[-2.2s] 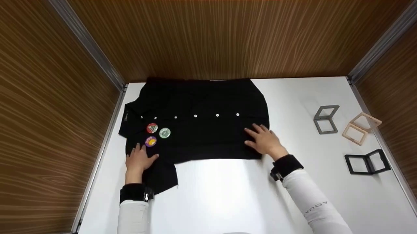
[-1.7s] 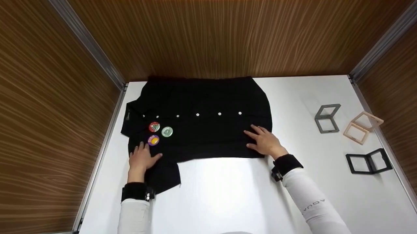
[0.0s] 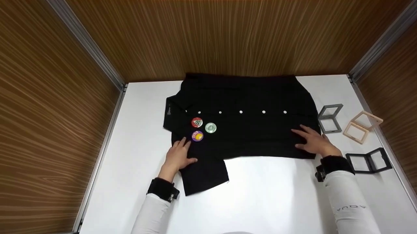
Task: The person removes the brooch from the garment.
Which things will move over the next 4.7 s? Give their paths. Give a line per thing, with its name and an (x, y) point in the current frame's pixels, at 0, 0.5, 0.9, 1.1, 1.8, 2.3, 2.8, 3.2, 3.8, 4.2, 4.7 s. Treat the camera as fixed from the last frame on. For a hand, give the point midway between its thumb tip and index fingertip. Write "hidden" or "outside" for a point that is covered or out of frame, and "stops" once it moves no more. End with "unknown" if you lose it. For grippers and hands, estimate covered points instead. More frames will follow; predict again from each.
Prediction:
left hand: (197, 148) (196, 144) (199, 137) (202, 136) (203, 136) (203, 131) (200, 127) (197, 128) stops
right hand: (297, 136) (288, 132) (254, 133) (244, 136) (228, 137) (225, 138) (223, 139) (215, 138) (206, 139) stops

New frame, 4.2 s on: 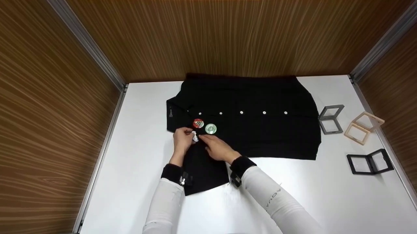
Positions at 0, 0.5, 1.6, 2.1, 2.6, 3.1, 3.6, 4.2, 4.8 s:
right hand: (206, 140) (206, 141) (204, 141) (200, 140) (198, 139) (198, 142) (199, 142) (206, 140) (207, 142)

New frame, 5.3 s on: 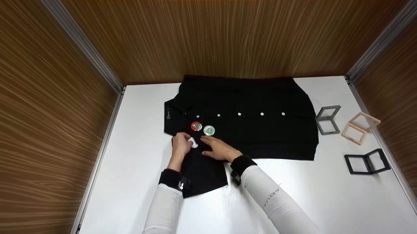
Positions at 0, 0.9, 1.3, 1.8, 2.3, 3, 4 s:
purple and yellow round brooch: (193, 142) (194, 143) (199, 139) (207, 139) (209, 138) stops
left hand: (194, 137) (195, 139) (200, 135) (206, 135) (209, 135) stops
right hand: (205, 144) (207, 140) (210, 138) (213, 136) (215, 136) stops

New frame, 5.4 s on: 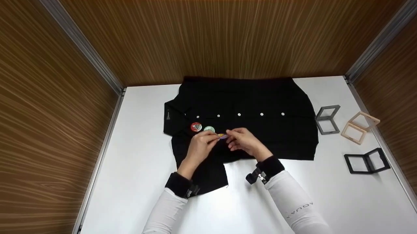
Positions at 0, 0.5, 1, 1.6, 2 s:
purple and yellow round brooch: (223, 136) (228, 137) (246, 136) (279, 132) (296, 130)
left hand: (223, 136) (230, 141) (230, 146) (212, 144) (207, 146)
right hand: (229, 133) (235, 136) (254, 135) (287, 131) (304, 129)

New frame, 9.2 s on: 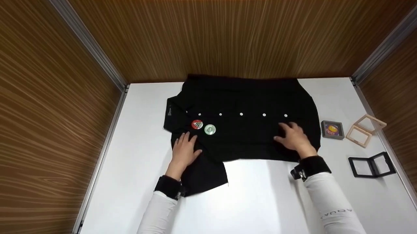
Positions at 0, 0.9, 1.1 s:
right hand: (281, 128) (270, 135) unknown

